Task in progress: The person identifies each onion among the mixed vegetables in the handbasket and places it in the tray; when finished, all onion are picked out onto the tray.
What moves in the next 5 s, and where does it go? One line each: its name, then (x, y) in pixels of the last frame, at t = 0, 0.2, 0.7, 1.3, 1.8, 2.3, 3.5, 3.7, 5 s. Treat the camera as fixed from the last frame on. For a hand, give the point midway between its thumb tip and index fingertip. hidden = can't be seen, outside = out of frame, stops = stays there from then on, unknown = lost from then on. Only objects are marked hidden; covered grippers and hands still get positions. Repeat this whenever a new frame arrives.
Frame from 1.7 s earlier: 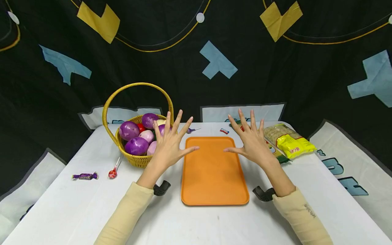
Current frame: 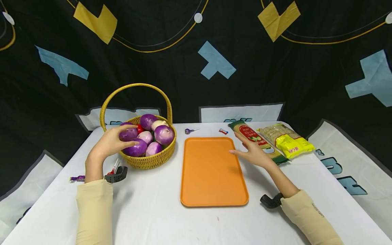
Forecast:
deep purple onion: (136, 147) (136, 147) (136, 147) (140, 136) (170, 134) (196, 139) (197, 143) stops
left hand: (134, 135) (134, 140) (135, 144) (137, 134) (166, 134) (193, 139) (195, 140) (193, 137) (163, 132)
right hand: (228, 141) (230, 144) (230, 155) unknown

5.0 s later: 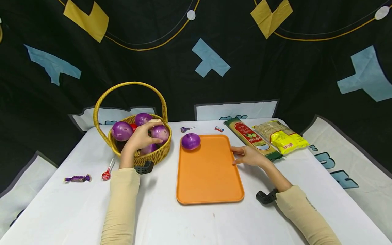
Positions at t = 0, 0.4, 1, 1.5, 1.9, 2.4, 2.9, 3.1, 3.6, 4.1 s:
purple and white onion: (160, 133) (159, 132) (161, 124) (176, 125) (194, 133) (214, 139) stops
left hand: (158, 131) (157, 130) (159, 122) (174, 123) (192, 131) (214, 138) (213, 140) (211, 139) (203, 133) (161, 126)

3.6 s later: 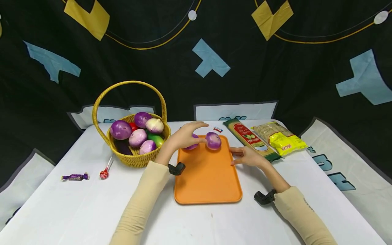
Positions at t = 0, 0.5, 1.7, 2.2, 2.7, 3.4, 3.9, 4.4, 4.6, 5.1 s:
pale pink onion: (148, 148) (148, 148) (147, 142) (172, 134) (191, 153) (188, 154) stops
left hand: (202, 133) (161, 126) (146, 138) (173, 134) (191, 153) (191, 151) (180, 137) (156, 124) (151, 121) (152, 124)

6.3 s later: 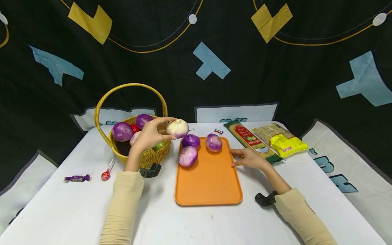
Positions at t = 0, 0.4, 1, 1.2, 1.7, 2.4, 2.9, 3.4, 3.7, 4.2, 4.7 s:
creamy white onion: (178, 128) (204, 142) (211, 158) (210, 157) stops
large purple onion: (122, 131) (122, 131) (122, 131) (122, 131) (122, 131) (122, 131) (122, 131) (125, 132) (126, 131) (142, 124) (176, 143)
left hand: (172, 128) (197, 142) (207, 157) (206, 157) (200, 151) (158, 124) (130, 122) (124, 127) (125, 128) (140, 122) (175, 142)

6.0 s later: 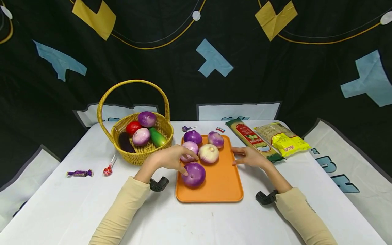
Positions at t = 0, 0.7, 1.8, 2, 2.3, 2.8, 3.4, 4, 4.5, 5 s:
round purple onion: (147, 119) (147, 119) (147, 119) (147, 119) (148, 119) (149, 120) (151, 115) (175, 118) (198, 145) (211, 165)
left hand: (189, 167) (185, 163) (146, 115) (146, 111) (146, 111) (145, 116) (149, 113) (172, 119) (195, 145) (209, 164)

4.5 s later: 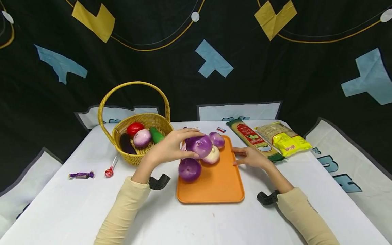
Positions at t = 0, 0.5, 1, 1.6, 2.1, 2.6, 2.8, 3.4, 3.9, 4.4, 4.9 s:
round purple onion: (199, 146) (212, 165) stops
small lilac onion: (142, 138) (142, 138) (142, 138) (142, 138) (142, 138) (142, 138) (142, 138) (142, 138) (142, 138) (148, 127) (166, 127)
left hand: (196, 146) (211, 165) (210, 167) (208, 162) (186, 140) (156, 127) (148, 127) (141, 128) (143, 133) (148, 123) (164, 125)

